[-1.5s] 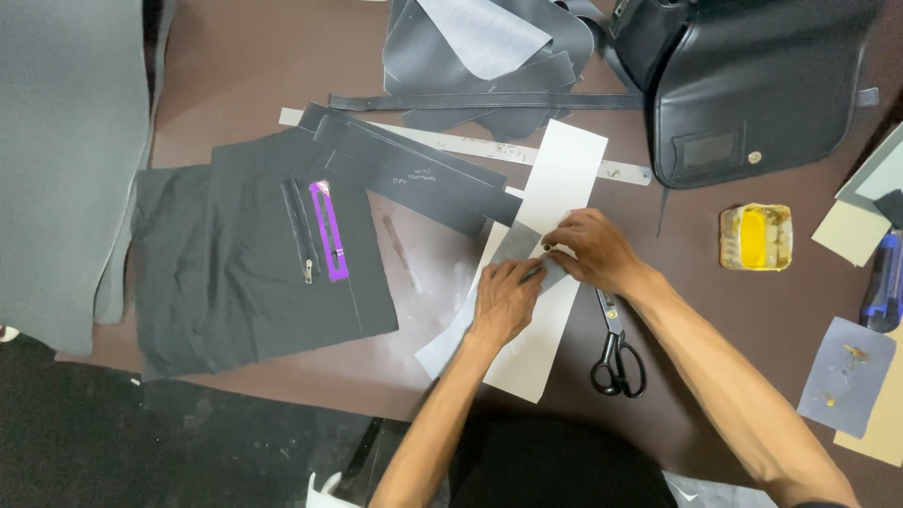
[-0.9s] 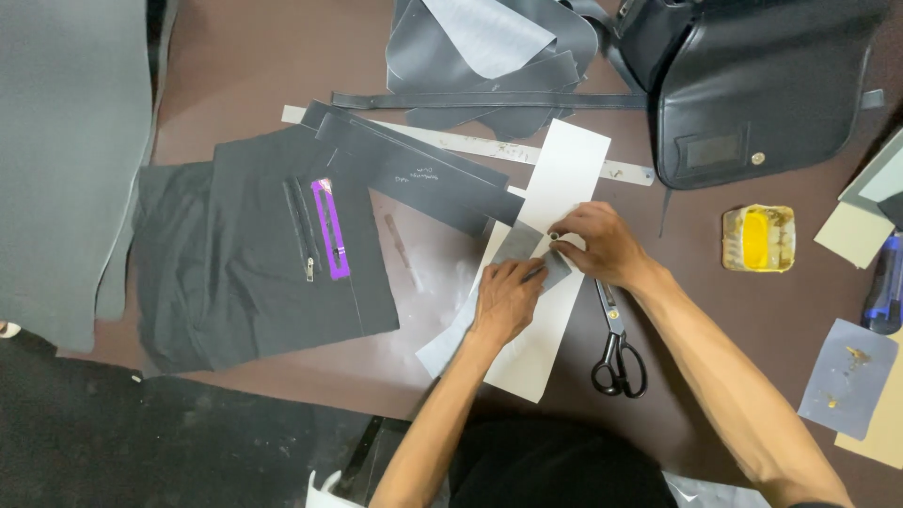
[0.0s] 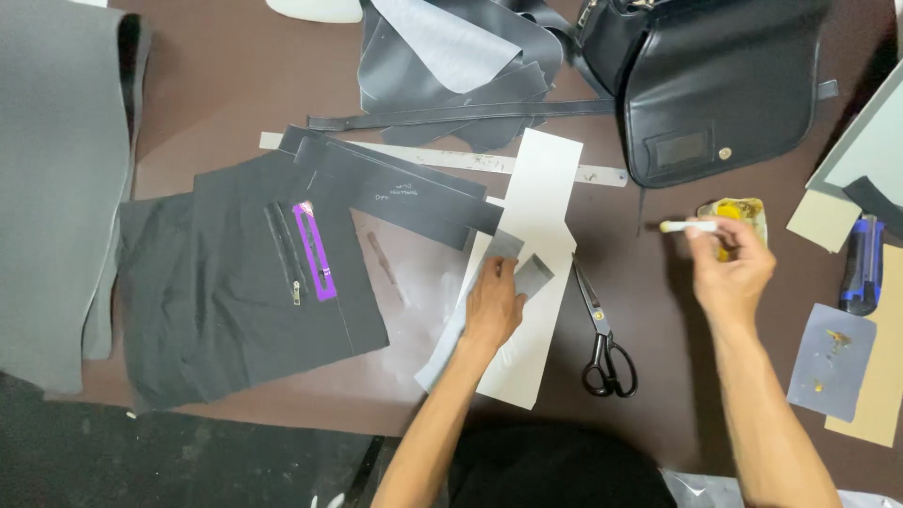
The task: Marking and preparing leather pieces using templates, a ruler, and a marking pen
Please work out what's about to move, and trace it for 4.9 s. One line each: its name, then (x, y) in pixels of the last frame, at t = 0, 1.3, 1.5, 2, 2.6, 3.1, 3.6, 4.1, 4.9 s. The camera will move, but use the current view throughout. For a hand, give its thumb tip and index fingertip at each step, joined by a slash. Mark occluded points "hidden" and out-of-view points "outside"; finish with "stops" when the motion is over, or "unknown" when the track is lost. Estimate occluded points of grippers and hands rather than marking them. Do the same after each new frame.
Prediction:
white glue brush: (689, 226) (564, 319) (571, 320) (592, 330) (589, 316) (540, 346) (535, 350) (636, 313) (750, 236)
gray leather strip: (470, 306) (488, 333) (488, 334) (492, 354) (496, 346) (510, 287) stops
gray leather strip: (529, 278) (444, 323) (444, 323) (444, 323) (444, 323) (471, 335) (435, 328) (402, 308) (402, 308)
white cardboard sheet: (528, 261) (536, 278) (537, 280) (530, 280) (512, 270) stops
left hand: (520, 297)/(512, 264) (496, 278)/(489, 270) (494, 279)/(493, 275) (470, 294)/(464, 290) (480, 293)/(481, 296) (488, 298)/(471, 257) (432, 299)/(408, 266) (485, 319)/(460, 271) (488, 311)/(478, 271)
right hand: (693, 227)/(704, 220) (564, 327)/(566, 310) (569, 332)/(574, 321) (599, 307)/(595, 318) (607, 296)/(595, 303) (555, 325)/(545, 332) (549, 330)/(543, 336) (650, 319)/(658, 312) (752, 241)/(758, 232)

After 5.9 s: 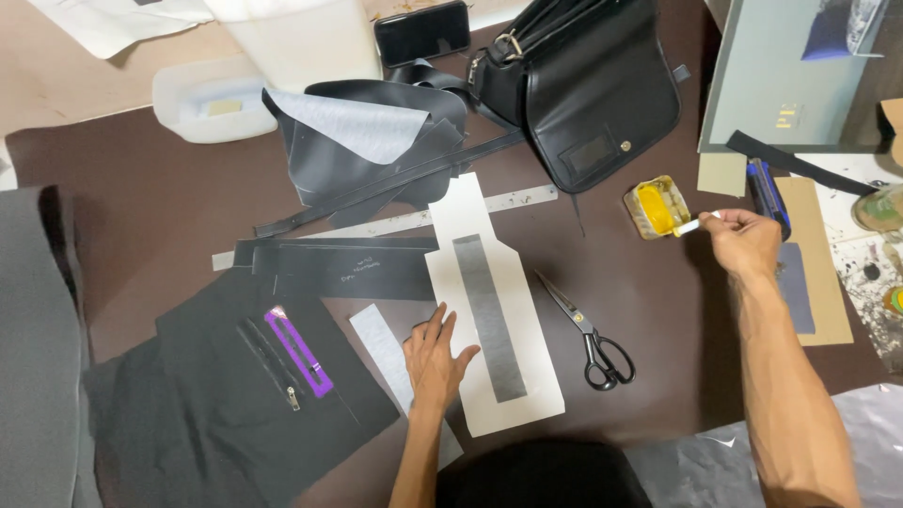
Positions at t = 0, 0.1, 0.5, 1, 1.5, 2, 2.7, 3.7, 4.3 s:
white glue brush: (694, 224) (685, 227) (562, 223) (479, 231) (477, 236) (479, 242) (472, 228) (481, 260) (476, 249)
left hand: (477, 349)/(454, 316) (476, 348)/(453, 315) (478, 317)/(462, 292) (482, 306)/(466, 268) stops
right hand: (702, 216)/(711, 221) (693, 219)/(692, 218) (564, 227)/(569, 201) (477, 238)/(477, 227) (477, 241)/(475, 234) (479, 250)/(476, 243) (474, 234)/(472, 227) (482, 268)/(478, 260) (475, 258)/(476, 250)

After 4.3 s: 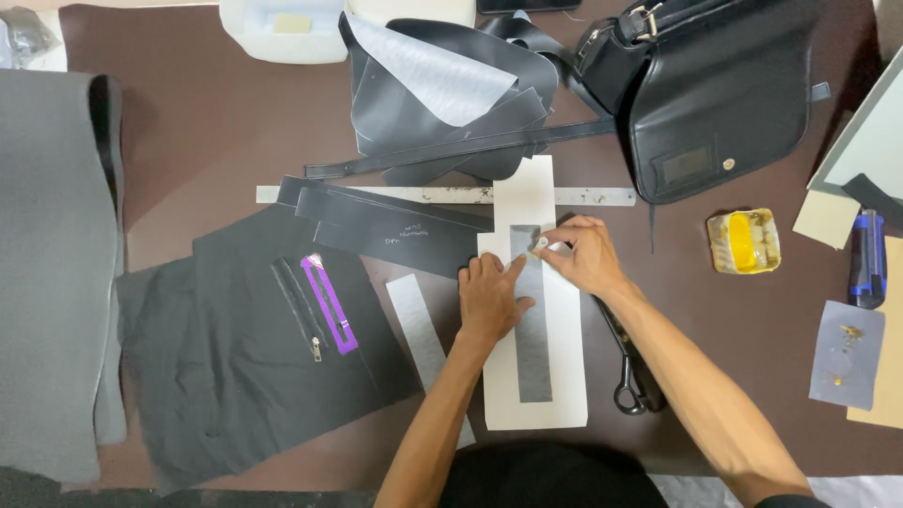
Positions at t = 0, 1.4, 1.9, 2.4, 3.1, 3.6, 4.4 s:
white glue brush: (540, 244) (790, 263) (651, 289) (544, 282) stops
left hand: (529, 304)/(520, 260) (536, 348)/(528, 295) (534, 359)/(524, 297) stops
right hand: (536, 254)/(540, 245) (805, 256)/(812, 258) (665, 288)/(673, 270) (549, 288)/(550, 276) (549, 289)/(550, 279) stops

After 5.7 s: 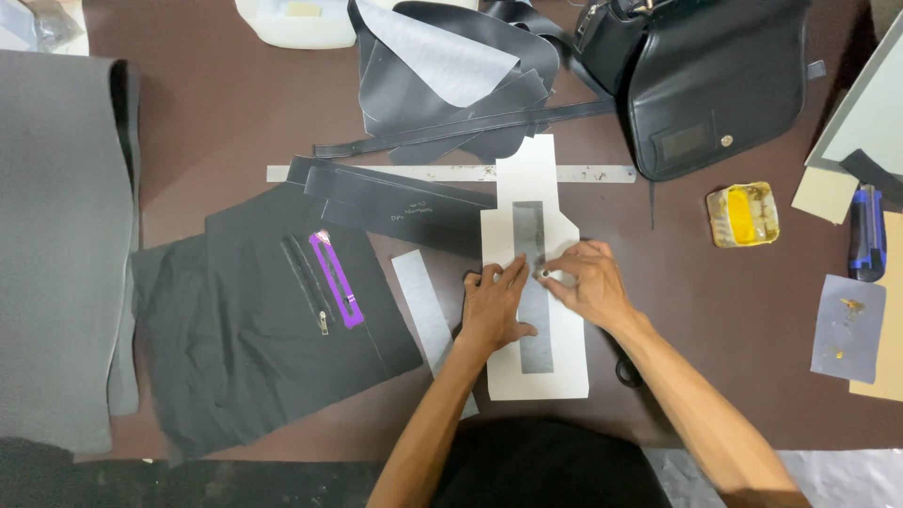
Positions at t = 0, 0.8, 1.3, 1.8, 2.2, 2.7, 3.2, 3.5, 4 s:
white glue brush: (543, 274) (754, 216) (787, 242) (568, 298) (556, 297) (553, 295) (553, 322) (550, 279) (600, 277)
left hand: (535, 336)/(525, 269) (532, 334)/(529, 304) stops
right hand: (545, 281)/(545, 271) (756, 215)/(767, 212) (801, 234)/(811, 239) (573, 304)/(575, 291) (557, 302)/(559, 294) (557, 302)/(558, 294) (550, 328)/(552, 321) (549, 283)/(551, 275) (600, 279)/(606, 272)

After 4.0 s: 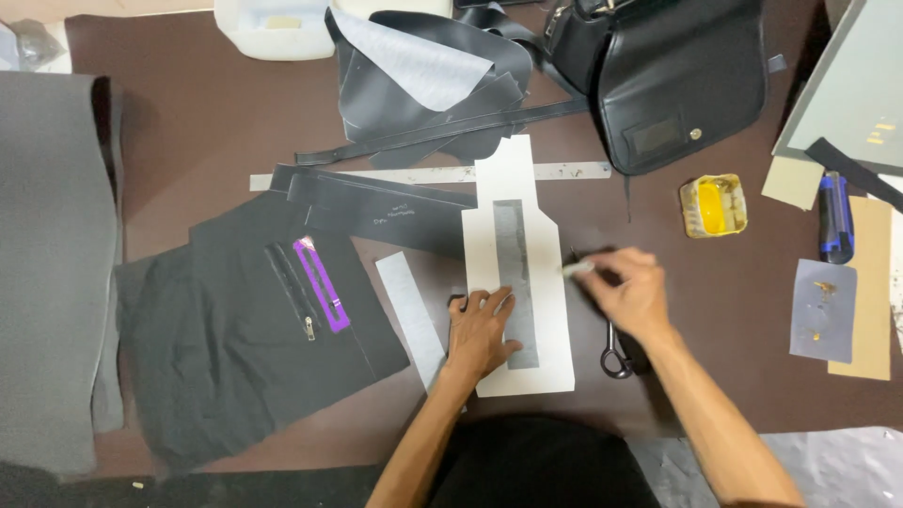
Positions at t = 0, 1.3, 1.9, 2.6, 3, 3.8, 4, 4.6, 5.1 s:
white glue brush: (577, 268) (613, 299) (536, 321) (527, 301) (531, 314) (529, 282) (525, 264) (531, 314) (535, 343)
right hand: (577, 270)/(582, 263) (624, 295)/(629, 282) (540, 328)/(543, 318) (534, 305)/(532, 299) (535, 319)/(535, 313) (533, 282)/(532, 275) (528, 266)/(528, 259) (533, 321)/(535, 313) (536, 351)/(537, 343)

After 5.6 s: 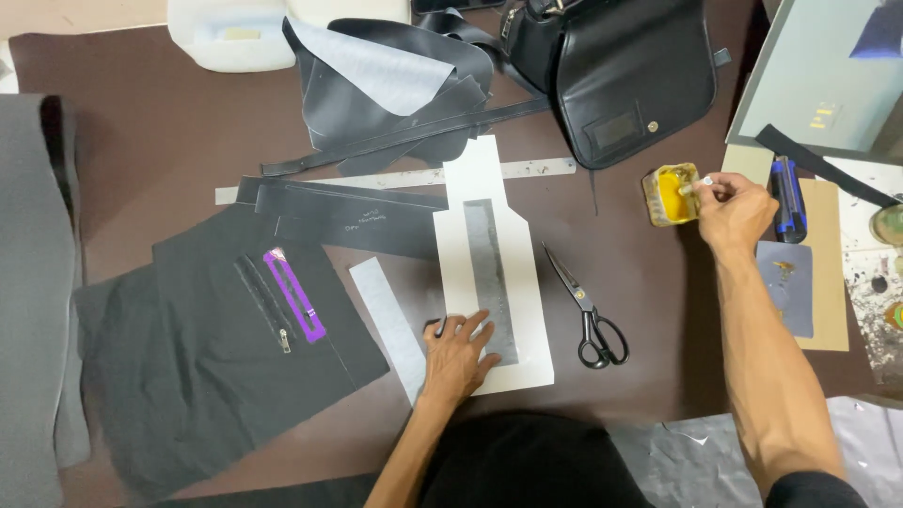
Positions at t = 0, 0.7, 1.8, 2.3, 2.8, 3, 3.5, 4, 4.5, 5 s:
white glue brush: (696, 185) (712, 204) (518, 350) (504, 318) (505, 319) (503, 315) (599, 260) (683, 191) (699, 221) (526, 340)
right hand: (700, 182)/(708, 178) (725, 196)/(734, 200) (519, 355)/(521, 347) (508, 323)/(508, 315) (506, 322)/(505, 317) (505, 319)/(505, 314) (608, 267)/(616, 262) (680, 190)/(689, 187) (708, 212)/(719, 217) (531, 345)/(536, 337)

